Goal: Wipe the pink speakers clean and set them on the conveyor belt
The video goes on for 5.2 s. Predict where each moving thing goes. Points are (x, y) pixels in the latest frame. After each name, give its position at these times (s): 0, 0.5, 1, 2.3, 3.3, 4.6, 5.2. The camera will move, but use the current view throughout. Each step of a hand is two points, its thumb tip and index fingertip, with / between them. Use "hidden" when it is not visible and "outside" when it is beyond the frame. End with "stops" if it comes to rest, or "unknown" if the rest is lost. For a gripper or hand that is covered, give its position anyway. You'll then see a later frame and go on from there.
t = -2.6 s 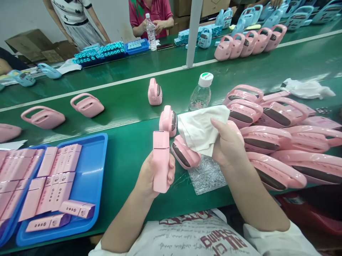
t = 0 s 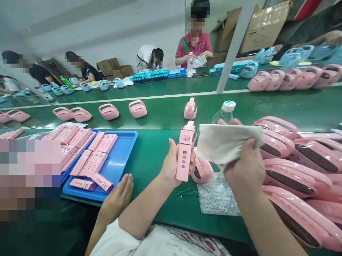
white wiping cloth: (227, 143) (210, 168) (237, 159) (223, 166) (214, 104) outside (221, 105)
pink toy microphone: (184, 155) (172, 142) (175, 117) (177, 137) stops
pink speaker with handle: (190, 110) (190, 110) (190, 110) (188, 96) (162, 133) (177, 119) (179, 123)
clear plastic bottle with green label: (223, 116) (223, 116) (223, 116) (223, 116) (214, 127) (261, 109) (219, 120)
left hand: (178, 138)/(195, 152) (174, 132)/(170, 132) (176, 120)/(173, 114) (182, 98)/(179, 102) (163, 140)/(157, 125) (181, 143)/(172, 120) (179, 142)/(183, 114)
right hand: (243, 138)/(226, 120) (225, 161)/(209, 153) (264, 146)/(242, 145) (228, 149)/(232, 143) (215, 106)/(212, 100) (337, 97)/(337, 90) (222, 104)/(220, 102)

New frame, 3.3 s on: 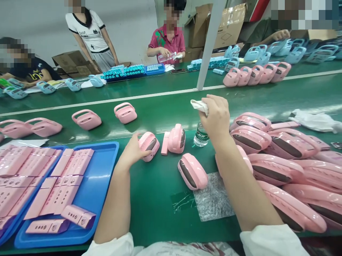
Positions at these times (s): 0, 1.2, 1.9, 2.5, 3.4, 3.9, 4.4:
white wiping cloth: (200, 107) (324, 97) (209, 108) (178, 163) (245, 101) (168, 125) (188, 137)
pink speaker with handle: (149, 146) (171, 140) (173, 146) (169, 136) (169, 137) (161, 134) (161, 132)
clear plastic bottle with green label: (203, 130) (244, 109) (207, 123) (202, 122) stops
left hand: (151, 151)/(141, 133) (175, 164)/(159, 133) (173, 168)/(172, 127) (173, 150)/(164, 131) (169, 153)/(149, 145) (143, 124)/(162, 125) (138, 123)/(154, 115)
right hand: (201, 109)/(198, 102) (309, 96)/(309, 90) (210, 108)/(207, 104) (184, 165)/(163, 156) (261, 93)/(249, 93) (168, 136)/(162, 110) unknown

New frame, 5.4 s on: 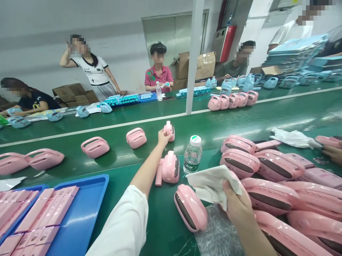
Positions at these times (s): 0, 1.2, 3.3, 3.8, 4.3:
white wiping cloth: (213, 185) (213, 181) (228, 131) (257, 120) (193, 131)
pink speaker with handle: (169, 132) (176, 134) stops
pink speaker with handle: (136, 138) (136, 138) (151, 189) stops
clear plastic bottle with green label: (193, 155) (193, 155) (259, 126) (197, 139) (194, 152)
left hand: (172, 130)/(169, 128) (162, 129)/(159, 127) (157, 205)/(144, 186) (156, 193)/(142, 182) (156, 197)/(144, 183)
right hand: (221, 178)/(218, 182) (219, 176)/(218, 173) (241, 124)/(229, 128) (259, 122)/(257, 111) (198, 134)/(193, 125)

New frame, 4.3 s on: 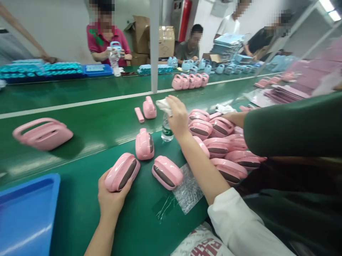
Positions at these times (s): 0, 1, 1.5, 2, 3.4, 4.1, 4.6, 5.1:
white wiping cloth: (164, 106) (99, 205) (110, 212) (138, 179) (139, 210) (153, 199) (139, 190) (123, 167)
pink speaker with handle: (122, 173) (104, 186) (87, 199) (101, 201) (111, 121) (123, 122) stops
pink toy microphone: outside outside outside outside outside outside (23, 229) (112, 222)
right hand: (169, 108)/(164, 99) (102, 217)/(81, 200) (109, 236)/(102, 207) (126, 200)/(131, 165) (144, 208)/(131, 216) (157, 182)/(152, 185) (138, 189)/(130, 179) (125, 183)/(112, 161)

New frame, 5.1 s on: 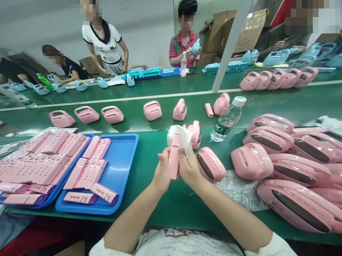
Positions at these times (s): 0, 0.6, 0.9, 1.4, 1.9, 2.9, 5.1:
white wiping cloth: (181, 136) (175, 168) (180, 167) (182, 167) (208, 154) (195, 157) (232, 142)
pink speaker with handle: (152, 110) (152, 110) (152, 110) (157, 111) (164, 147) (170, 169) (174, 161)
pink toy microphone: (175, 156) (170, 116) (176, 107) (182, 114) stops
left hand: (159, 151)/(179, 150) (173, 123)/(170, 124) (177, 115)/(173, 115) (153, 108)/(150, 109) (159, 127)/(157, 126) (178, 147)/(172, 142) (180, 181)/(165, 152)
right hand: (181, 145)/(173, 131) (178, 163)/(166, 171) (185, 157)/(175, 163) (186, 159)/(178, 160) (197, 174)/(193, 150) (191, 167)/(181, 149) (242, 137)/(234, 129)

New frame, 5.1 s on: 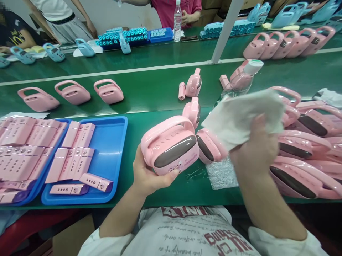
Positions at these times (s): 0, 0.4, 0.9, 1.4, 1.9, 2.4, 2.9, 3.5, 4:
white wiping cloth: (243, 119) (239, 64) outside (191, 123) (186, 122) (188, 123) (193, 122) (198, 125) hidden
pink speaker with handle: (171, 147) (166, 143) (165, 151) (170, 156) stops
clear plastic bottle with green label: (239, 84) (225, 101) (245, 72) (157, 50) (164, 48) (160, 60) (154, 54) (175, 62) hidden
left hand: (179, 169)/(159, 137) (171, 158)/(156, 138) (164, 159)/(154, 141) (211, 110)/(177, 60) (208, 102)/(178, 69) (207, 108)/(177, 72) (213, 105)/(184, 74) (224, 109)/(199, 78) (167, 161)/(145, 129)
right hand: (260, 113)/(247, 103) (233, 69)/(235, 70) outside (218, 89)/(209, 87) (192, 112)/(187, 103) (197, 112)/(190, 104) (202, 112)/(195, 105) (204, 114)/(201, 109) unknown

